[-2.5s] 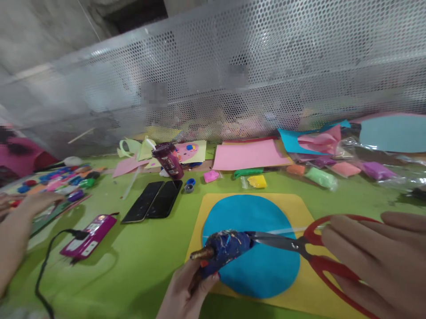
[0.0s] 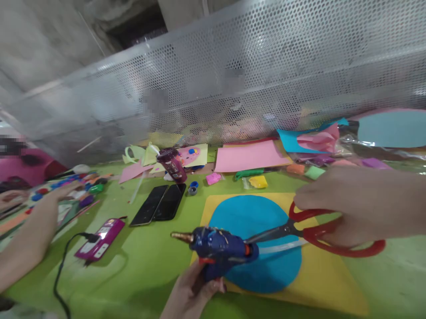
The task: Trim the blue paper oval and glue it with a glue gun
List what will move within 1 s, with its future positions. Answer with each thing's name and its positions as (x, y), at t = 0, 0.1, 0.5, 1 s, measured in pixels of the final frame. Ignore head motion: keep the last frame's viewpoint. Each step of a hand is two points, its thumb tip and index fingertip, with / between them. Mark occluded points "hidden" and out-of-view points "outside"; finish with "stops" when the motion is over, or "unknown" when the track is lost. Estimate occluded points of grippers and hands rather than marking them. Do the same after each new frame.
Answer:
blue hot glue gun: (220, 247) (219, 237) (213, 226) (205, 214)
red-handled scissors: (296, 229) (291, 225) (280, 217) (283, 247)
left hand: (216, 277)/(220, 267) (214, 275)/(221, 256) (212, 269)/(215, 252) (204, 252)/(209, 241)
right hand: (318, 224)/(331, 218) (310, 221)/(322, 216) (294, 212)/(302, 215) (299, 245)/(293, 245)

